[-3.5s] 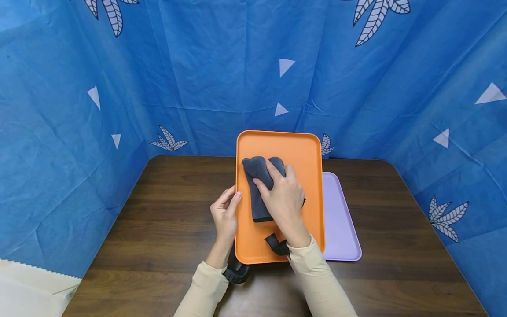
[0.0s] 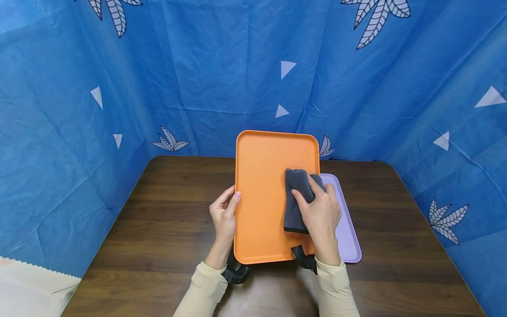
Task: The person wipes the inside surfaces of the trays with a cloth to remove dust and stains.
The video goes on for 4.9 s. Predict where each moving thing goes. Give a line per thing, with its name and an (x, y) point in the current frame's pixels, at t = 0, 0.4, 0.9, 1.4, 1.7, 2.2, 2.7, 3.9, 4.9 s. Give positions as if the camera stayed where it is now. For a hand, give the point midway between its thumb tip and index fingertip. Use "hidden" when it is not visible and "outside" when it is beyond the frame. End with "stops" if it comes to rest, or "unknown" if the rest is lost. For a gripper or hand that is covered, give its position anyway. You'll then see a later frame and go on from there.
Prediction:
dark gray folded cloth: (304, 201) (298, 201) (275, 204) (262, 209) (265, 209) (288, 205) (302, 205) (265, 212) (280, 213)
right hand: (302, 184) (295, 184) (269, 188) (252, 193) (256, 193) (282, 189) (299, 188) (257, 195) (273, 196)

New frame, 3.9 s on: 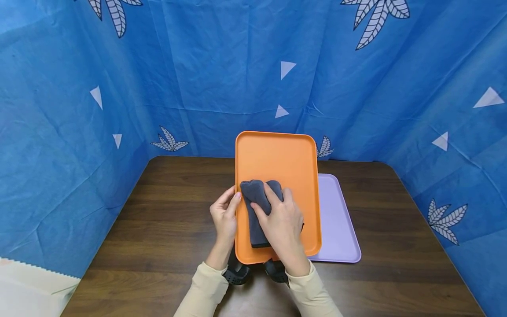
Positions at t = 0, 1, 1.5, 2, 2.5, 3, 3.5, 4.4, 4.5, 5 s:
dark gray folded cloth: (265, 212) (281, 213) (305, 213) (305, 213) (289, 214) (267, 217) (263, 218) (297, 213) (304, 212) (305, 213)
right hand: (257, 195) (273, 196) (300, 196) (301, 197) (284, 197) (258, 200) (251, 201) (291, 196) (297, 195) (301, 196)

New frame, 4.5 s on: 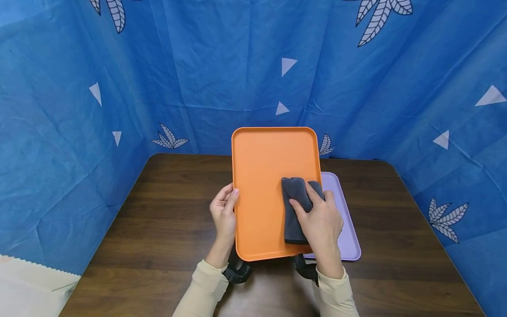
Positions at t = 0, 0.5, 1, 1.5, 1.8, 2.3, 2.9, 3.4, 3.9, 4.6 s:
dark gray folded cloth: (304, 210) (306, 212) (291, 214) (263, 223) (262, 224) (265, 223) (297, 222) (306, 223) (296, 224) (261, 234)
right hand: (298, 194) (302, 194) (284, 197) (252, 207) (249, 209) (251, 209) (290, 207) (301, 208) (291, 209) (249, 218)

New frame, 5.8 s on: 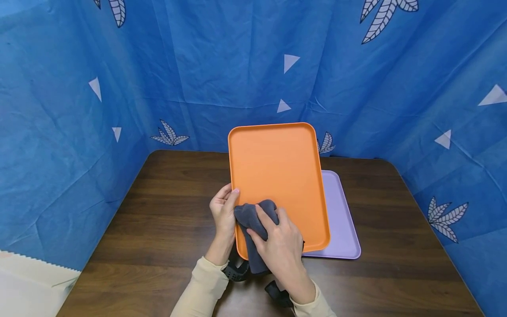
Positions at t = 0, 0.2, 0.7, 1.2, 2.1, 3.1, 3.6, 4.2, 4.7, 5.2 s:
orange tray: (278, 189) (277, 189) (275, 188) (274, 189) (273, 189) (271, 187) stops
dark gray folded cloth: (265, 235) (273, 235) (309, 232) (306, 232) (272, 245) (273, 247) (302, 242) (302, 242) (286, 245) (261, 249)
right hand: (251, 221) (262, 221) (301, 216) (301, 217) (262, 229) (261, 233) (296, 226) (299, 227) (279, 228) (247, 234)

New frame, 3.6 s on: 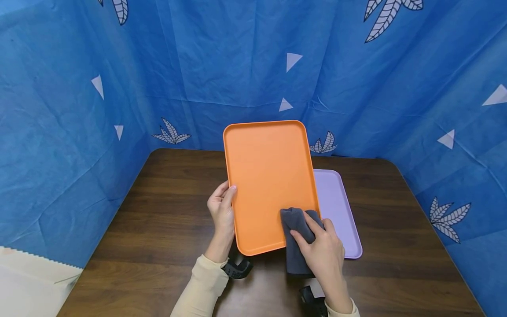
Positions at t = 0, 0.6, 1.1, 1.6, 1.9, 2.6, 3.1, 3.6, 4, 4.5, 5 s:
orange tray: (273, 186) (272, 187) (270, 187) (269, 186) (267, 186) (265, 181) (268, 183) (269, 186) (246, 192) (235, 205) (239, 210)
dark gray folded cloth: (304, 241) (304, 241) (288, 244) (263, 248) (263, 251) (278, 248) (308, 236) (334, 227) (383, 220) stops
left hand: (234, 183) (235, 183) (234, 183) (233, 183) (231, 183) (230, 182) (232, 183) (233, 183) (210, 185) (201, 194) (208, 198)
right hand: (298, 225) (300, 227) (281, 227) (249, 233) (246, 238) (265, 235) (300, 223) (333, 213) (382, 205) (383, 210) (381, 210)

